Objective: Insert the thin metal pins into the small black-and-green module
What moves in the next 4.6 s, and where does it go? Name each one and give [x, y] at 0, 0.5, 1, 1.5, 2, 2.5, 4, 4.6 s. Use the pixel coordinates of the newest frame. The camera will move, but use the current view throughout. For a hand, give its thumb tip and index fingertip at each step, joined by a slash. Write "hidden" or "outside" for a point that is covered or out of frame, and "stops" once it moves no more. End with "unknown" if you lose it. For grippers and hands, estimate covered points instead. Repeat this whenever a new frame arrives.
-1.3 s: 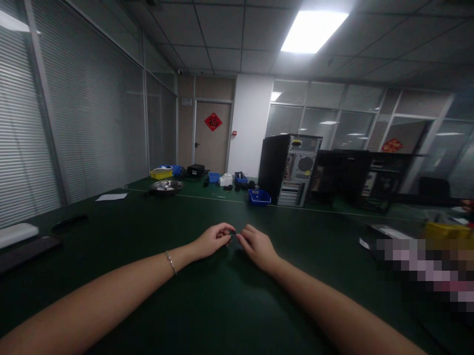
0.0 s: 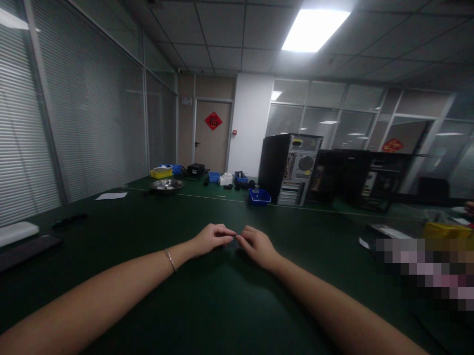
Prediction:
left hand: [233, 240]/[235, 236] [234, 239]/[236, 237] [233, 238]/[236, 235] [233, 230]/[236, 227] [230, 228]/[233, 224] [232, 230]/[234, 229] [232, 233]/[234, 232] [232, 235]/[235, 234]

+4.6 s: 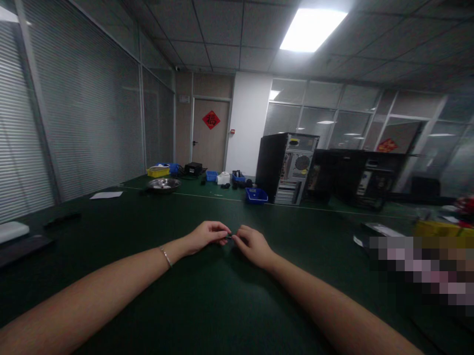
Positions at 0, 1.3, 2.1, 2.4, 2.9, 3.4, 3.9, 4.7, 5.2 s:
small black-and-green module: [228, 236] [228, 248] [225, 245] [224, 243] [224, 239] [227, 240] [227, 241] [229, 240] [228, 237]
thin metal pin tool: [232, 236] [233, 235] [234, 244] [234, 245] [233, 248] [235, 240] [234, 240] hidden hidden
left hand: [229, 234]/[231, 233] [231, 246]/[232, 243] [227, 250]/[230, 243] [226, 246]/[229, 239] [226, 242]/[230, 235] [230, 243]/[233, 237] [232, 245]/[234, 239] [231, 240]/[234, 235] [231, 237]/[233, 233]
right hand: [233, 240]/[234, 239] [234, 238]/[234, 235] [233, 254]/[232, 247] [233, 254]/[232, 247] [231, 258]/[231, 250] [231, 246]/[232, 239] [231, 246]/[232, 238] [229, 247]/[229, 236] [232, 238]/[232, 234]

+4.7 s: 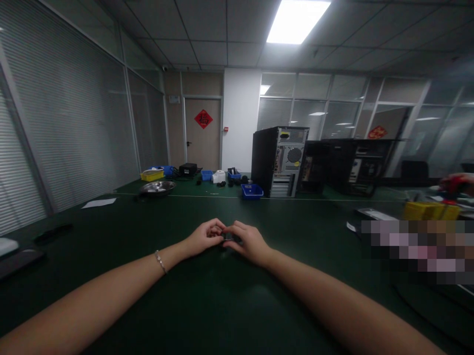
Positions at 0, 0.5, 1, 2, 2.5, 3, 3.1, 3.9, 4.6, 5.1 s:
right hand: [225, 244]/[224, 233] [228, 235]/[228, 231] [227, 239]/[226, 234] [227, 241]/[226, 238] [226, 240]/[226, 237] stops

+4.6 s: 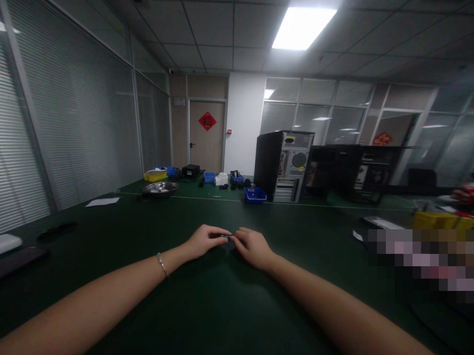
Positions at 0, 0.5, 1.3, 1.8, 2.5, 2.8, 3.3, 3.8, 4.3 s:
small black-and-green module: [225, 238] [226, 237] [227, 233] [225, 233] [228, 237] [228, 238] [225, 237] [230, 250] [228, 249]
left hand: [228, 241]/[231, 236] [228, 239]/[230, 234] [228, 237]/[230, 228] [226, 236]/[232, 232] [228, 237]/[230, 234] [228, 236]/[230, 234] [228, 236]/[230, 234] [232, 252]/[233, 253] [232, 245]/[230, 244]

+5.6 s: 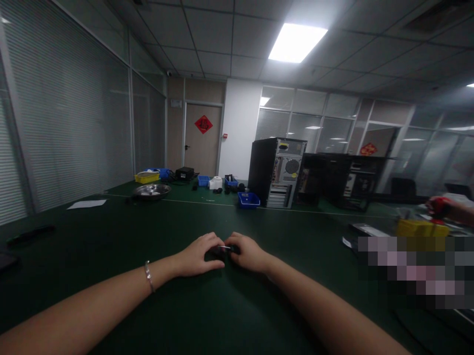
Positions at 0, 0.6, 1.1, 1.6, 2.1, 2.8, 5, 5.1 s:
small black-and-green module: [220, 251] [220, 252] [220, 253] [221, 247] [221, 249] [221, 248] [215, 240] [215, 241]
thin metal pin tool: [227, 248] [226, 248] [226, 249] [229, 247] [226, 251] [225, 252] [231, 232] [231, 233]
left hand: [224, 267]/[225, 254] [222, 253]/[223, 252] [223, 263]/[223, 252] [222, 253]/[225, 243] [222, 255]/[225, 246] [223, 253]/[226, 245] [221, 241]/[224, 239] [221, 241]/[224, 239]
right hand: [226, 256]/[223, 249] [226, 258]/[224, 250] [226, 256]/[225, 249] [225, 249]/[227, 243] [226, 256]/[225, 247] [222, 256]/[219, 249] [226, 240]/[226, 239] unknown

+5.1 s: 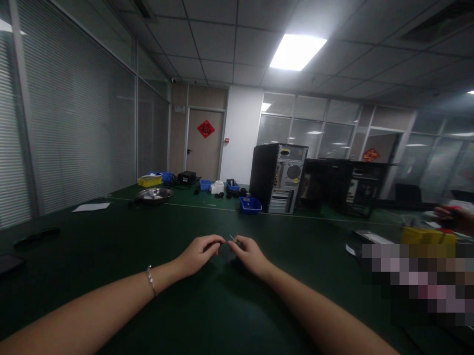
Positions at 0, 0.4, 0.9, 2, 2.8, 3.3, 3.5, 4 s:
thin metal pin tool: [233, 238] [230, 242] [230, 241] [229, 244] [224, 248] stops

